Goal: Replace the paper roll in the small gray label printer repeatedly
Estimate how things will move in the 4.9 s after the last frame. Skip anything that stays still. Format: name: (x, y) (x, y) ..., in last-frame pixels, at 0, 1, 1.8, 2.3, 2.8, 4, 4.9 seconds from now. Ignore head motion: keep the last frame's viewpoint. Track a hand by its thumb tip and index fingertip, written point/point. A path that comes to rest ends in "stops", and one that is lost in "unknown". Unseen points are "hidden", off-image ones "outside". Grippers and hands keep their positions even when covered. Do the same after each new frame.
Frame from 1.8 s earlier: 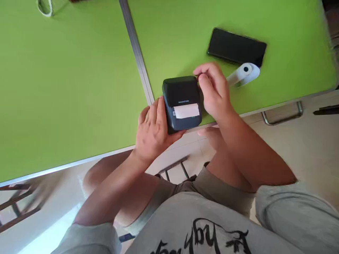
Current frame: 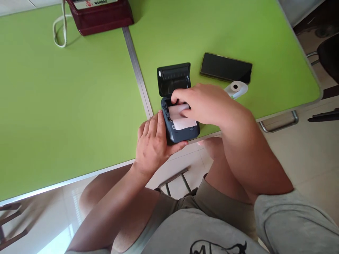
thin paper roll with wide black core: (179, 112) (209, 93) stops
white paper roll with narrow core: (235, 89) (235, 89) (235, 90) (183, 102) (182, 114) hidden hidden
left hand: (190, 145)/(163, 110) (189, 144)/(162, 110) (189, 143)/(162, 110) (189, 144)/(162, 112) (188, 145)/(180, 120) (190, 144)/(175, 114) (190, 144)/(175, 115)
right hand: (184, 112)/(175, 106) (196, 99)/(201, 92) (224, 94)/(229, 84) (185, 104)/(180, 105) (191, 115)/(191, 120) (182, 104)/(202, 112) (185, 106)/(206, 117)

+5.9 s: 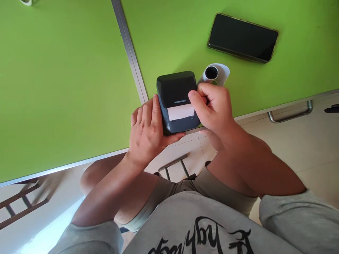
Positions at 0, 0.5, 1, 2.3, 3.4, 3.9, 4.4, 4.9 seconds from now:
small gray label printer: (179, 102) (178, 102) (178, 102) (179, 103) (178, 96) stops
white paper roll with narrow core: hidden hidden hidden hidden (178, 95) (190, 79) (251, 56) (249, 55)
right hand: (188, 92)/(208, 106) (188, 97)/(207, 108) (190, 97)/(205, 110) (183, 111)/(200, 101) (189, 92)/(180, 90) (200, 86)/(190, 57) (227, 67)/(238, 58) (234, 71)/(248, 41)

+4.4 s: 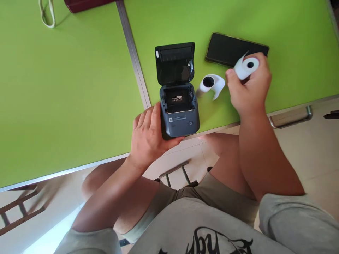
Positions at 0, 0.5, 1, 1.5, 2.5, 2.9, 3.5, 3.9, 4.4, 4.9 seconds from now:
small gray label printer: (179, 102) (179, 102) (180, 102) (181, 105) (180, 103) (181, 102) (180, 109) stops
thin paper roll with wide black core: (208, 84) (208, 84) (211, 87) (184, 88) (181, 105) (182, 106) hidden hidden hidden hidden
white paper roll with narrow core: (246, 68) (244, 67) (240, 65) stops
left hand: (188, 138)/(160, 102) (189, 139)/(160, 103) (189, 139)/(161, 103) (187, 136)/(162, 103) (187, 137)/(164, 102) (184, 138)/(179, 115) (184, 136)/(173, 109) (186, 136)/(170, 107) (188, 140)/(161, 104) unknown
right hand: (225, 76)/(235, 69) (231, 81)/(242, 56) (201, 93)/(213, 65) (185, 98)/(182, 85) (187, 109)/(185, 109) (200, 106)/(196, 81) (182, 99)/(180, 81) (181, 104)/(176, 83) (198, 85)/(187, 82) (184, 103)/(178, 78)

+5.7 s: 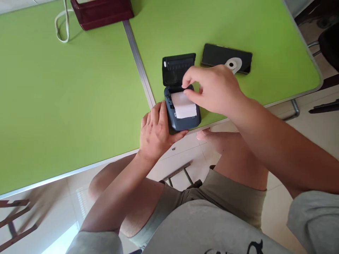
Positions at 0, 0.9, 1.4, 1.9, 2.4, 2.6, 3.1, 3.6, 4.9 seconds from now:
thin paper roll with wide black core: (183, 101) (223, 85) (207, 78) (202, 78) (202, 78) (202, 78) hidden hidden hidden
white paper roll with narrow core: (231, 66) (231, 66) (231, 66) (231, 66) (226, 69) (230, 58) (183, 88) (181, 96) (183, 102)
left hand: (190, 129)/(165, 101) (190, 131)/(166, 100) (189, 129)/(165, 100) (190, 130)/(164, 100) (189, 130)/(165, 98) (190, 131)/(164, 100) (190, 132)/(164, 101) (190, 131)/(164, 100) (185, 130)/(178, 111)
right hand: (185, 89)/(184, 88) (206, 92)/(212, 90) (195, 85)/(201, 76) (228, 71)/(236, 55) (214, 76)/(227, 57) (211, 73)/(225, 56) (182, 93)/(180, 93) (183, 94)/(185, 103) (189, 65)/(195, 40)

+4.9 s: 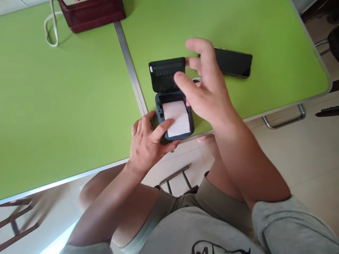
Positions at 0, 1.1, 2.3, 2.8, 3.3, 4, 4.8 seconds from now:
white paper roll with narrow core: (175, 111) hidden (171, 108) (175, 108) (176, 105) (235, 70) (219, 75)
left hand: (178, 139)/(171, 119) (183, 138)/(159, 109) stops
right hand: (178, 74)/(186, 46) (183, 105)/(199, 119) (184, 80)/(198, 90) (182, 106)/(171, 99) (184, 109)/(173, 99) (216, 76)/(222, 74) (194, 98)/(188, 82)

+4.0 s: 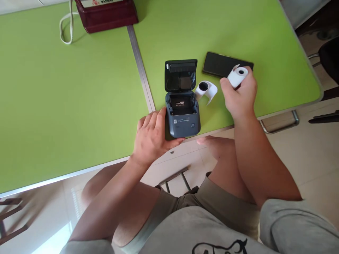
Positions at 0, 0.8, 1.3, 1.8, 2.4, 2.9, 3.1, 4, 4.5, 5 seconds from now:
thin paper roll with wide black core: (203, 88) (204, 94) (209, 87) (183, 99) (183, 111) hidden hidden hidden hidden (182, 107)
white paper roll with narrow core: (238, 75) (225, 79) stops
left hand: (188, 141)/(167, 109) (188, 141)/(166, 109) (188, 140)/(165, 109) (187, 140)/(164, 109) (185, 141)/(179, 118) (185, 138)/(174, 110) (185, 139)/(173, 110) (183, 139)/(166, 109) (185, 138)/(166, 107) (185, 137)/(165, 106)
right hand: (220, 80)/(226, 79) (200, 100)/(196, 85) (201, 97)/(203, 74) (183, 102)/(181, 101) (190, 91)/(195, 67) (185, 107)/(183, 90) (184, 108)/(181, 90) (188, 106)/(184, 91) (186, 112)/(190, 90) (183, 96)/(186, 100)

